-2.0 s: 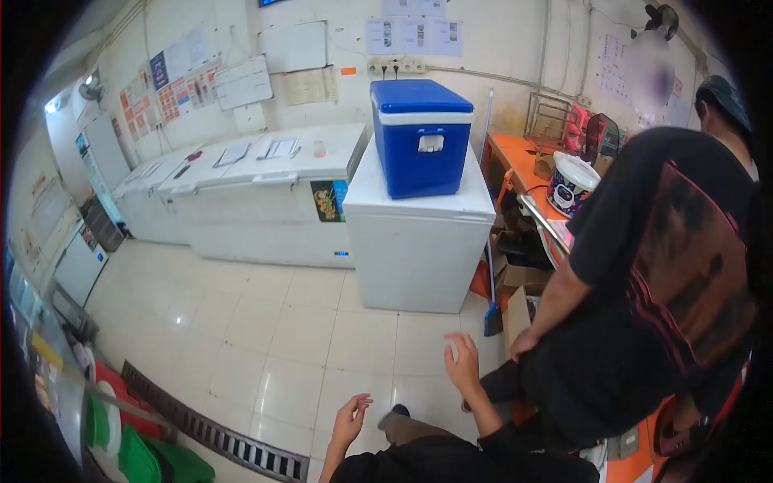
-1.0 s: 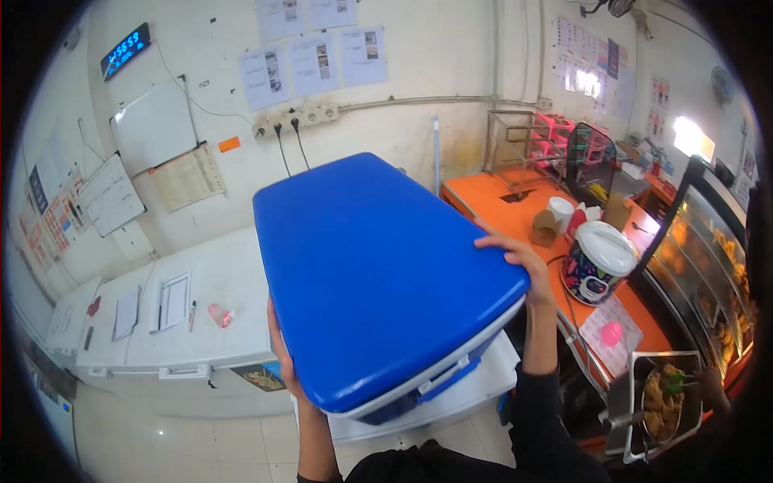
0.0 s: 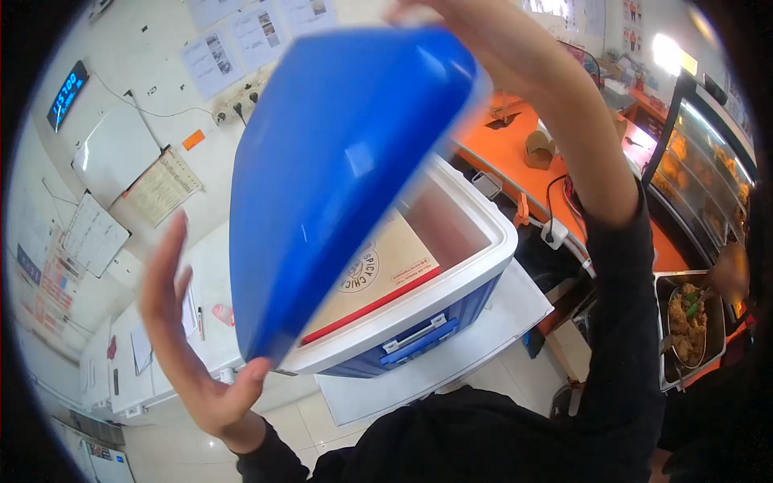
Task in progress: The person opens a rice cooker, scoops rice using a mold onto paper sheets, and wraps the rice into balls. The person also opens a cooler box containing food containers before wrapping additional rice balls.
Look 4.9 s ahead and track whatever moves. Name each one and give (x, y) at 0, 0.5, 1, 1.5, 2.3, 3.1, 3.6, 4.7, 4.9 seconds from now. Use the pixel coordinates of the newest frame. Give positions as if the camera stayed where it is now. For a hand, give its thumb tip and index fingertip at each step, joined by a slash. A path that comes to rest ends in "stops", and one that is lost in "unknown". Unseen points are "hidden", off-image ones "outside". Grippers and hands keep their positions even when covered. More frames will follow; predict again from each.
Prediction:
blue cooler lid: (338, 169) (152, 237) (163, 228) (158, 219) (180, 180) (349, 193) (349, 193) hidden hidden
left hand: (258, 341)/(159, 238) (87, 308)/(57, 322) (134, 319)/(80, 317) (148, 325)/(85, 310) (260, 282)/(171, 194) (259, 189)/(153, 19) outside/(437, 474) unknown
right hand: (401, 4)/(384, 29) (407, 127)/(381, 89) (524, 238)/(497, 232) (517, 252)/(496, 243) (517, 250)/(494, 233) (564, 384)/(563, 375) (475, 475)/(477, 466) unknown

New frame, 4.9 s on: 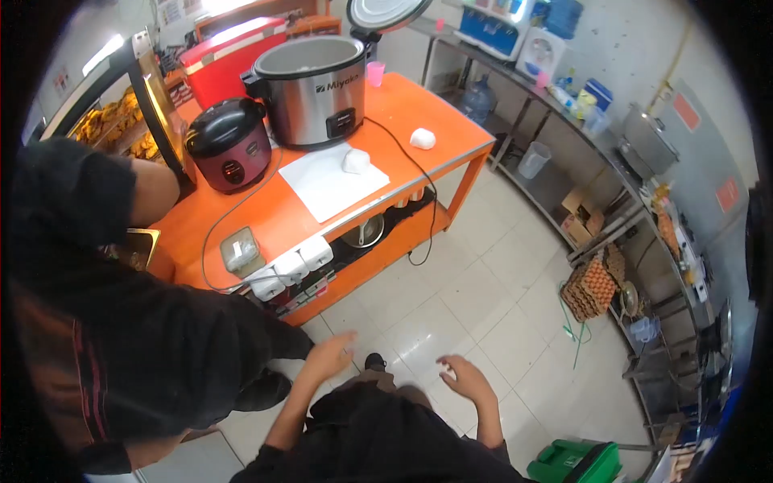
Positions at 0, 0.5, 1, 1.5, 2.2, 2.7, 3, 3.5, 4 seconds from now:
pink rice mold scoop: hidden (310, 73) (310, 73) (310, 73) (303, 85) (297, 59) (293, 73) (289, 97) (304, 81)
paper-wrapped rice ball: (355, 161) (355, 154) (365, 152) (389, 144) stops
left hand: (351, 350)/(353, 334) (324, 199)/(314, 189) (332, 183)/(319, 176) (326, 186)/(317, 178) (275, 141)/(279, 134) (243, 69)/(242, 68) (241, 73)/(240, 71) stops
right hand: (441, 372)/(440, 360) (361, 172)/(360, 143) (364, 161)/(356, 145) (343, 46)/(339, 45) (319, 73)/(310, 71) (301, 56)/(307, 55) (295, 69)/(299, 73) (295, 89)/(295, 95) (305, 70)/(312, 81)

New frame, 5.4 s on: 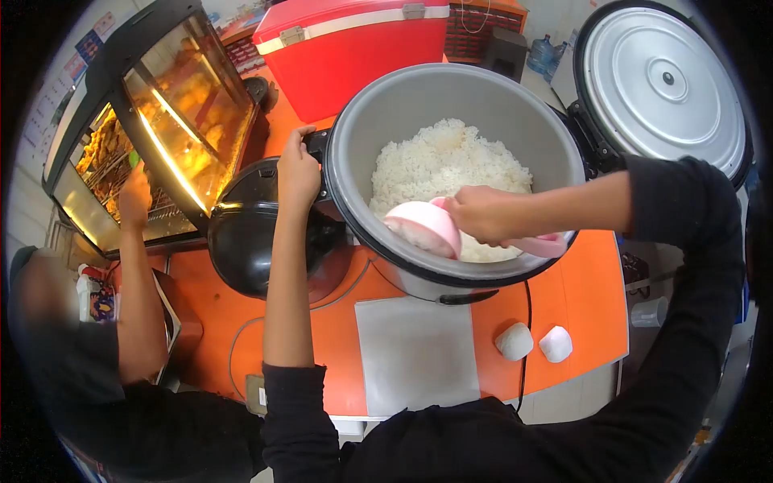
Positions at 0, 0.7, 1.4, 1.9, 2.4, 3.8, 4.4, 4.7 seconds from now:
pink rice mold scoop: (426, 227) (416, 224) (508, 212) (463, 345) (420, 363) (429, 185) stops
white paper rice wrapper: (418, 354) (418, 354) (418, 354) (418, 354) (418, 354) (418, 379) (422, 386) (422, 373)
left hand: (301, 137)/(310, 124) (299, 139)/(308, 125) (295, 195)/(279, 169) (412, 388)/(384, 361) (415, 396)/(376, 362) (389, 405)/(376, 386) (378, 419)/(386, 416) (370, 376)/(367, 375)
right hand: (439, 198)/(464, 227) (429, 211)/(455, 228) (529, 212)/(557, 210) (468, 354)/(465, 374) (428, 380)/(435, 369) (427, 403)/(426, 389) (476, 400)/(478, 399) (467, 356)/(471, 357)

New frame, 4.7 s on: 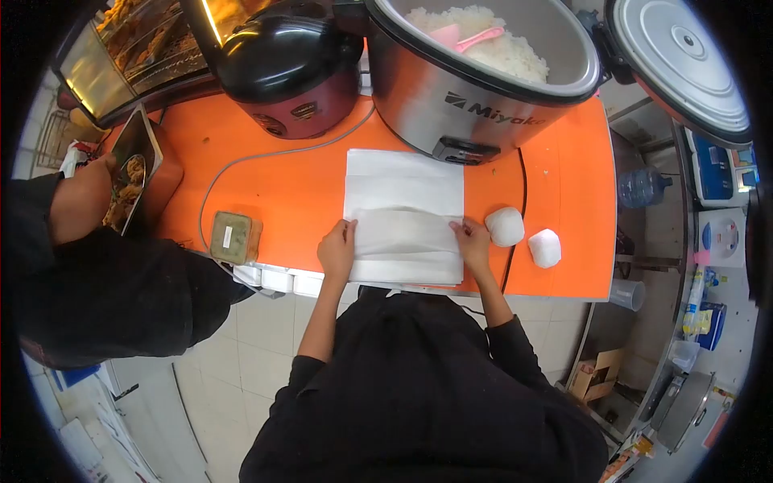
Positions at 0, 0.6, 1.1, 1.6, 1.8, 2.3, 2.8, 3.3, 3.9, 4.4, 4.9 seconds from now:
pink rice mold scoop: (451, 37) (451, 37) (451, 37) (451, 37) (451, 37) (451, 37) (451, 37) (451, 37) (451, 37) (451, 37) (469, 18)
white paper rice wrapper: (405, 235) (402, 217) (404, 234) (405, 247) (404, 245) (406, 236) (412, 224) (432, 221) (500, 265) stops
left hand: (350, 222)/(347, 222) (436, 252)/(408, 217) (435, 262)/(409, 225) (389, 263)/(385, 232) (375, 249)/(380, 233) (388, 224)/(407, 206) (400, 236)/(395, 201) (439, 225)/(425, 195) (418, 224)/(407, 199) (385, 234)/(385, 212) (380, 181)/(374, 157)
right hand: (456, 225)/(459, 228) (403, 196)/(399, 174) (412, 228)/(406, 216) (404, 278)/(416, 246) (423, 267)/(443, 240) (433, 237)/(434, 219) (430, 237)/(436, 214) (445, 220)/(453, 203) (513, 256)/(535, 249) (494, 30)/(483, 26) (503, 28)/(502, 22)

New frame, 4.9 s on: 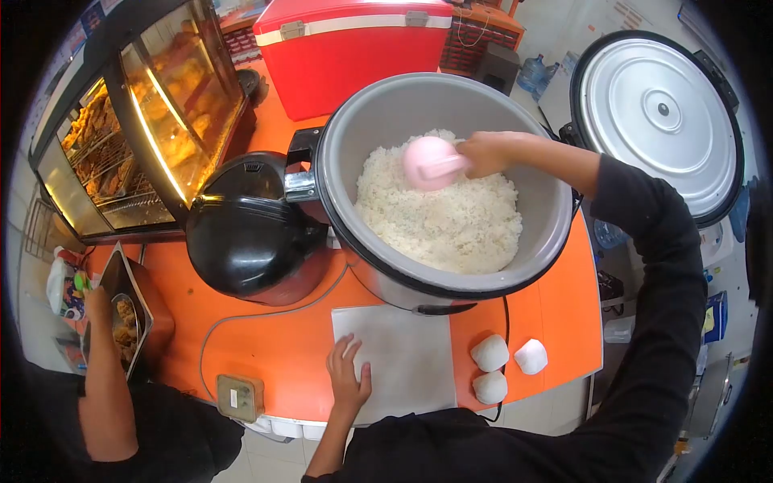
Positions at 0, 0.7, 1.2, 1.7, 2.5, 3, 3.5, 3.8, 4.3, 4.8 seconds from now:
pink rice mold scoop: (432, 163) (452, 208) (452, 208) (452, 208) (452, 208) (452, 208) (452, 208) (452, 208) (447, 213) (446, 147)
left hand: (368, 359)/(359, 339) (332, 367)/(326, 354) (330, 361)/(325, 349) (337, 364)/(336, 354) (369, 418)/(373, 410) (381, 421)/(387, 412) (360, 438)/(360, 431) (359, 435)/(358, 428) (322, 366)/(323, 351) (379, 289)/(305, 256)
right hand: (469, 169)/(467, 159) (406, 159)/(407, 161) (401, 161)/(405, 162) (445, 140)/(448, 142) (559, 286)/(546, 270) (518, 314)/(509, 299) (511, 305)/(516, 295) (501, 346)/(498, 346) (471, 198)/(461, 194) (445, 127)/(457, 128)

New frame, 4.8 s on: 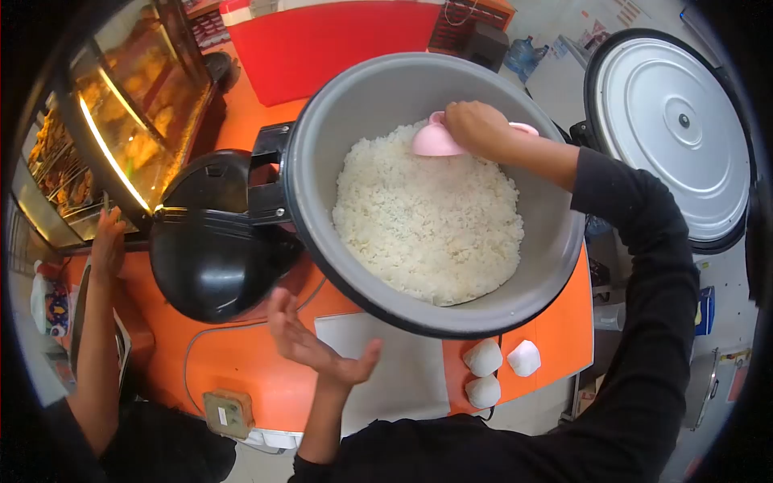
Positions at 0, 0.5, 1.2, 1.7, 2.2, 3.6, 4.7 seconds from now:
pink rice mold scoop: (440, 139) (413, 243) (421, 182) (422, 264) (425, 272) (377, 382) (431, 392)
white paper rice wrapper: (389, 368) (389, 368) (389, 368) (389, 368) (389, 368) (389, 368) (384, 389)
left hand: (371, 327)/(280, 296) (400, 318)/(336, 280) (373, 326)/(339, 288) (375, 321)/(339, 290) (379, 317)/(338, 282) (374, 411)/(337, 385) (365, 433)/(334, 399)
right hand: (442, 118)/(455, 119) (412, 218)/(437, 223) (443, 173)/(452, 183) (445, 238)/(457, 250) (450, 237)/(462, 257) (379, 394)/(393, 378) (387, 423)/(386, 416)

